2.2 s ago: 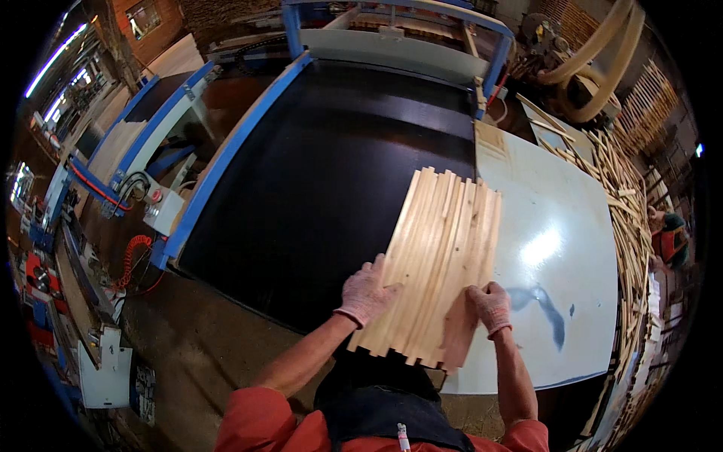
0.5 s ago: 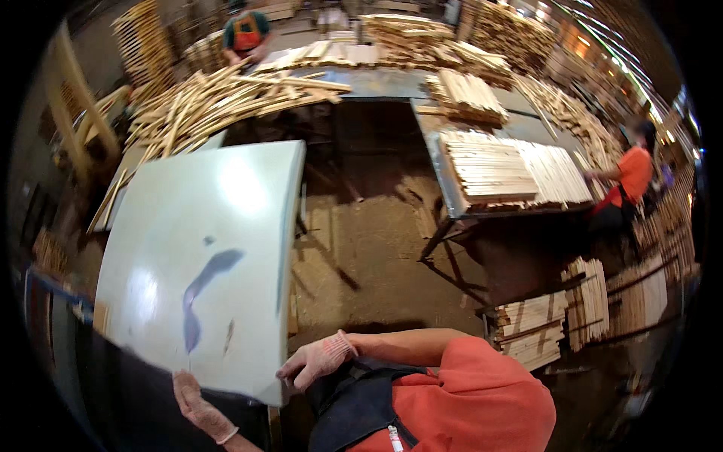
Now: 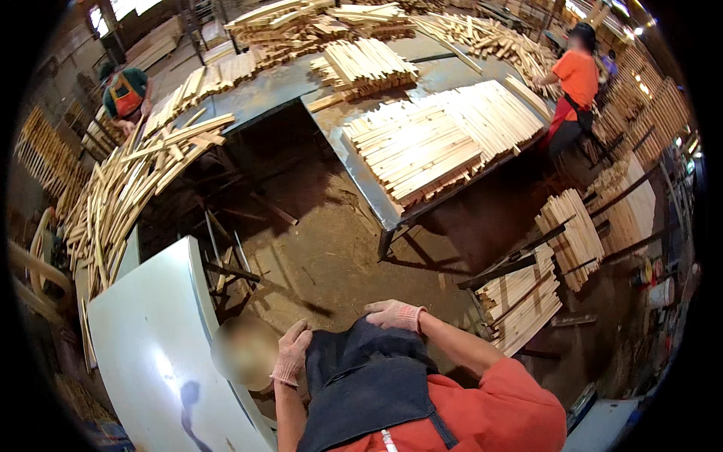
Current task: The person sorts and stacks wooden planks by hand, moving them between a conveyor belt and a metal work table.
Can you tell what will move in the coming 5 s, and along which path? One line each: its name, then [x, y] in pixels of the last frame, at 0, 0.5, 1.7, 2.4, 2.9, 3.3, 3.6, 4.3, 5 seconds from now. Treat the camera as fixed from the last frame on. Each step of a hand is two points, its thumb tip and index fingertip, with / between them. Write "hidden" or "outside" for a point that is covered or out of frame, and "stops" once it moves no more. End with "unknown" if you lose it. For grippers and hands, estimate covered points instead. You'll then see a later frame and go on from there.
bundle of pale wooden planks: [409, 153] [409, 153] [432, 163] [433, 164] [342, 156] [204, 320] [211, 426] outside hidden
left hand: [306, 332]/[305, 322] [315, 233]/[316, 234] [392, 158]/[386, 146] [407, 164]/[399, 165] [327, 183]/[302, 183] [218, 373]/[204, 370] [230, 448]/[229, 447] outside unknown
right hand: [369, 321]/[365, 312] [416, 259]/[419, 264] [446, 196]/[443, 201] [461, 205]/[458, 208] [403, 164]/[394, 170] [249, 249]/[248, 248] [196, 357]/[191, 355] [199, 431]/[198, 435] outside

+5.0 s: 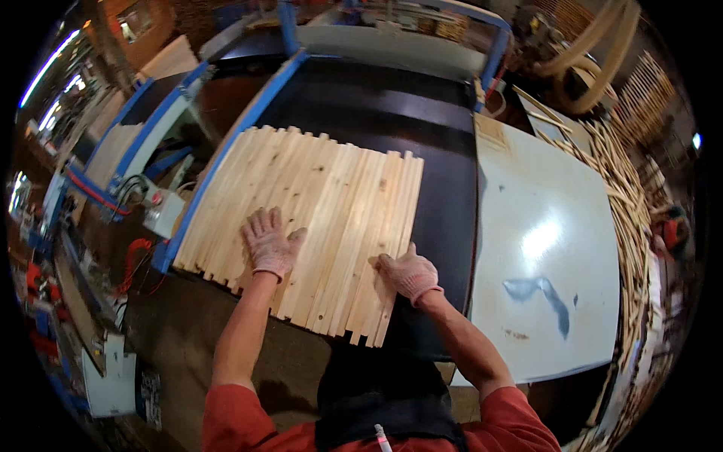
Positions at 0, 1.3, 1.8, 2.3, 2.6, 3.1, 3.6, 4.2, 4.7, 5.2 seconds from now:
left hand: [300, 230]/[272, 208] [556, 398]/[554, 393] [587, 390]/[583, 387] [598, 395]/[593, 393] [612, 390]/[607, 388] [627, 362]/[625, 354] [637, 345]/[638, 332] [631, 351]/[636, 337] [633, 352]/[639, 341] [621, 359]/[625, 346]
right hand: [381, 255]/[410, 249] [522, 431]/[516, 423] [555, 423]/[550, 420] [578, 416]/[572, 414] [596, 410]/[590, 410] [610, 391]/[607, 396] [626, 376]/[626, 384] [623, 381]/[625, 386] [620, 383]/[624, 385] [608, 392]/[609, 397]

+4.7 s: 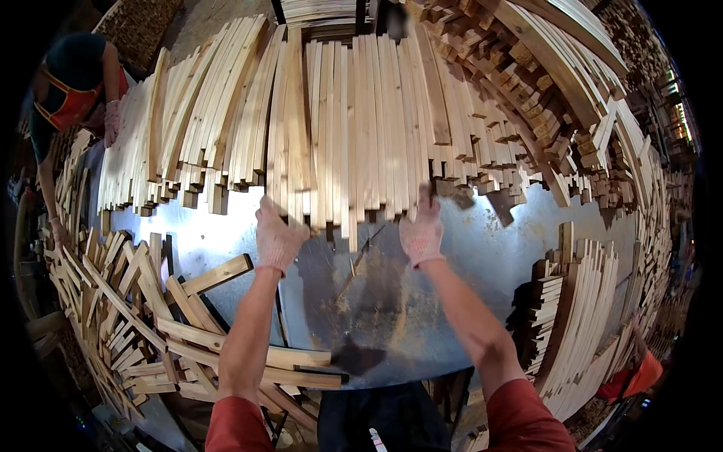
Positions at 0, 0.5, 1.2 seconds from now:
bundle of uneven wooden planks: [348, 133] [350, 254] [348, 256]
left hand: [304, 230]/[271, 200] [314, 362]/[280, 340] [286, 290]/[265, 272]
right hand: [407, 222]/[420, 190] [407, 348]/[429, 319] [415, 271]/[432, 247]

